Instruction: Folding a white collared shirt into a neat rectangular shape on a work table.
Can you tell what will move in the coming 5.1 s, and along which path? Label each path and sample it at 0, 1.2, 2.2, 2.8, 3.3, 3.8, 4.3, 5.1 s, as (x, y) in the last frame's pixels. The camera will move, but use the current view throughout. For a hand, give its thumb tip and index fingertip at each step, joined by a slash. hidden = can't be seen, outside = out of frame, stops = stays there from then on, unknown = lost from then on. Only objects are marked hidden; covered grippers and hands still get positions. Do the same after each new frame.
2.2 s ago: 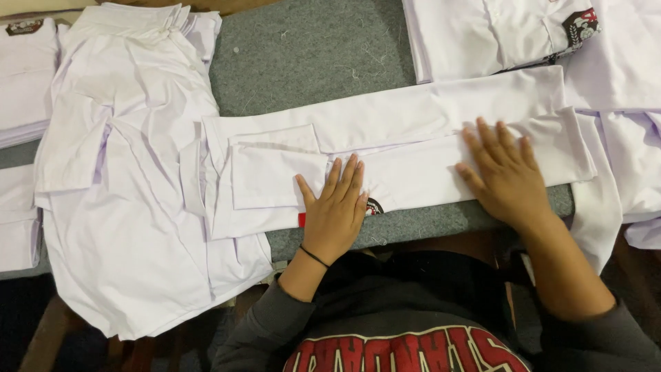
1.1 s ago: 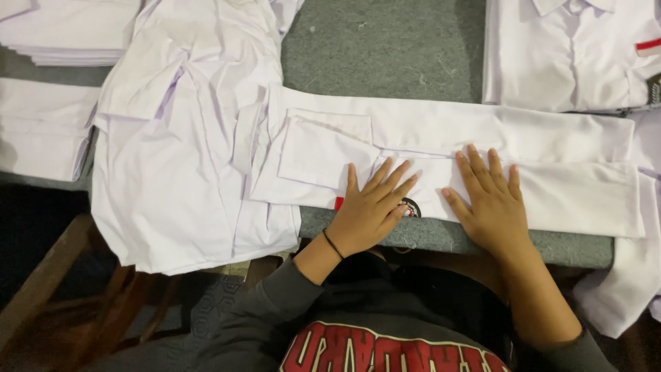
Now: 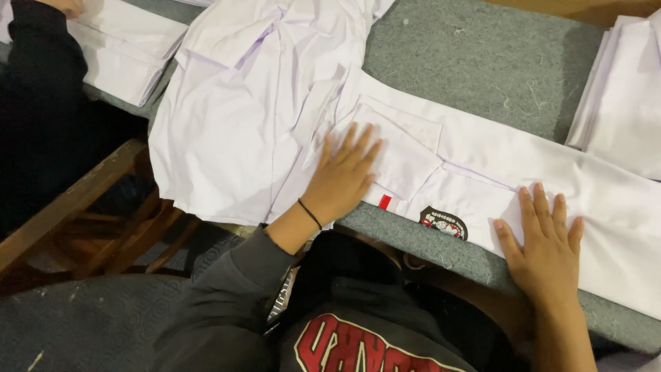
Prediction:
left hand: (376, 174)/(383, 139) (313, 169)/(300, 157) (387, 150)/(395, 131) (389, 145)/(376, 111) (430, 143)/(435, 117) stops
right hand: (500, 226)/(525, 189) (498, 225)/(524, 190) (500, 225)/(526, 190) (501, 227)/(525, 191) (432, 152)/(451, 124) (572, 192)/(595, 167) (563, 210)/(592, 180) outside

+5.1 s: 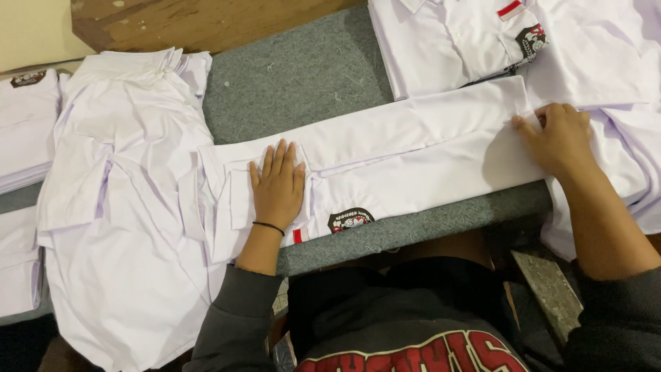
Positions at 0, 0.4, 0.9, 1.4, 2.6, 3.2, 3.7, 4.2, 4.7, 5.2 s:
white collared shirt: (377, 163) (379, 161) (373, 164) (371, 167) (373, 171) (372, 165) (372, 164) (358, 168) (345, 172) (335, 172)
left hand: (299, 166)/(292, 144) (348, 174)/(343, 141) (472, 185)/(470, 143) (475, 191)/(475, 154) (477, 213)/(495, 160) (512, 192)/(526, 155) (507, 172)/(509, 133) (472, 173)/(486, 144) (450, 199)/(446, 193) (427, 165)/(431, 168)
right hand: (516, 116)/(536, 127) (519, 116)/(545, 116) (524, 108)/(529, 103) (534, 126)/(547, 123) (561, 142)/(597, 130) (593, 127)/(551, 116) (582, 113)/(522, 99) (545, 111)/(510, 91) (452, 162)/(453, 121) (443, 179)/(443, 137)

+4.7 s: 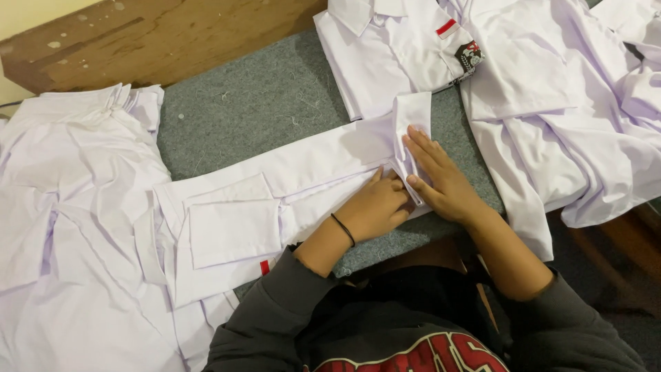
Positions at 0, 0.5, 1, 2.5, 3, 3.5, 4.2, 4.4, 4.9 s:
white collared shirt: (310, 194) (298, 194) (287, 182) (294, 179) (297, 185) (293, 199) (285, 202) stops
left hand: (410, 215)/(407, 208) (383, 184)/(388, 187) (400, 106)/(396, 124) (397, 109)/(390, 95) (393, 119)/(389, 114) (402, 177)/(393, 139) (393, 178)/(352, 121) (380, 168)/(340, 119) (411, 200)/(410, 159)
right hand: (406, 180)/(403, 140) (401, 196)/(397, 154) (402, 201)/(399, 154) (429, 209)/(413, 186) (429, 208)/(431, 211) (419, 229)/(421, 225) (374, 172)/(396, 140) (352, 173)/(345, 157) (417, 124)/(397, 110)

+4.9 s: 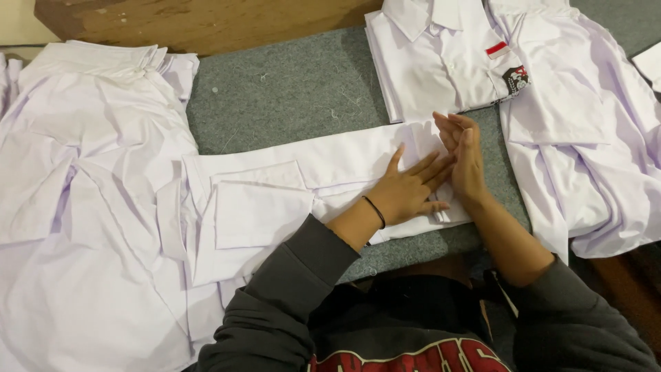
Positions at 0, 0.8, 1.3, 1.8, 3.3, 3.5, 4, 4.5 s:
white collared shirt: (318, 193) (321, 191) (318, 188) (325, 185) (306, 199) (311, 198) (282, 195) (248, 205)
left hand: (451, 208)/(451, 168) (400, 122)/(392, 117) (397, 129)/(393, 124) (433, 177)/(445, 138) (386, 158)/(386, 149) (348, 168)/(350, 154) (249, 185)/(257, 174) (204, 202)/(209, 193)
right hand: (475, 134)/(452, 118) (478, 133)/(444, 130) (476, 132)/(442, 133) (471, 131)/(447, 131) (377, 191)/(381, 158) (362, 189)/(377, 155) (319, 260)/(326, 213) (286, 248)/(269, 248)

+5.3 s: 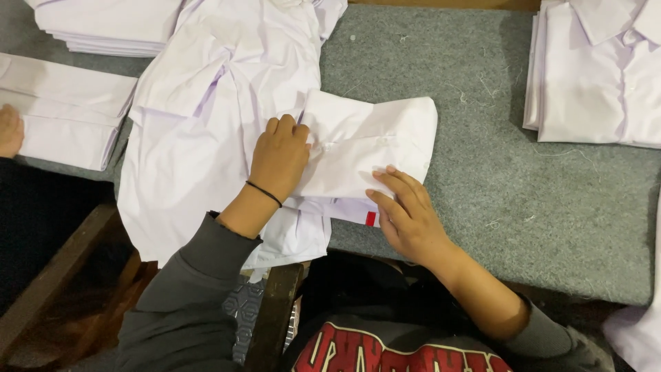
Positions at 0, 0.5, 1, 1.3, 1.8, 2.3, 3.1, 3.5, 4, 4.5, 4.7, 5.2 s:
left hand: (305, 146)/(300, 138) (315, 150)/(319, 128) (311, 151)/(317, 132) (358, 168)/(362, 136) (356, 176)/(349, 136) (379, 169)/(379, 130) (376, 162)/(367, 127) (373, 162)/(367, 129) (425, 226)/(435, 185) (420, 240)/(433, 206) (422, 243)/(434, 207) (370, 194)/(374, 158)
right hand: (382, 201)/(367, 188) (409, 209)/(390, 197) (424, 219)/(416, 201) (412, 219)/(398, 209) (420, 229)/(404, 217) (408, 229)/(401, 219) (432, 102)/(427, 89) (424, 119)/(425, 105) (421, 119)/(421, 110) (415, 123)/(413, 103) (373, 161)/(361, 141) (375, 162)/(365, 128)

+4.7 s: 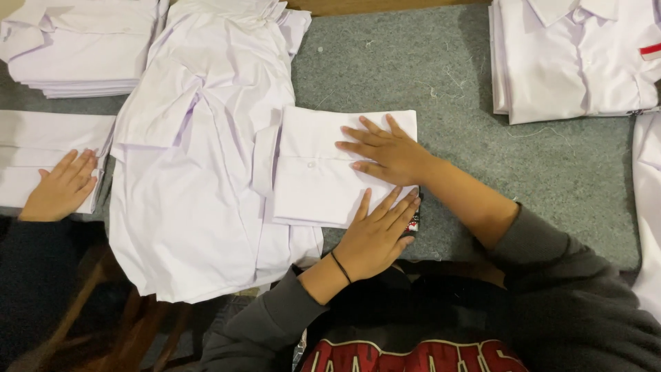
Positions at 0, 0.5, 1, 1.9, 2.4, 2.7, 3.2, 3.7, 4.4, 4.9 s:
white collared shirt: (343, 168) (343, 168) (343, 168) (347, 166) (386, 136) (411, 136) (411, 146) stops
left hand: (413, 238)/(420, 201) (356, 197)/(355, 161) (313, 220)/(318, 193) (291, 180)/(285, 164) (318, 162)/(292, 127) (359, 121)/(335, 102) (365, 126)/(336, 92) (477, 208)/(488, 177) (462, 202)/(489, 188) (478, 189)/(485, 186)
right hand: (355, 165)/(341, 147) (357, 165)/(343, 133) (387, 164)/(379, 136) (337, 197)/(315, 164) (466, 102)/(449, 78) (480, 84)/(472, 69) (467, 102)/(467, 80) (459, 86)/(457, 68) (453, 73)/(458, 79) (460, 66)/(457, 85)

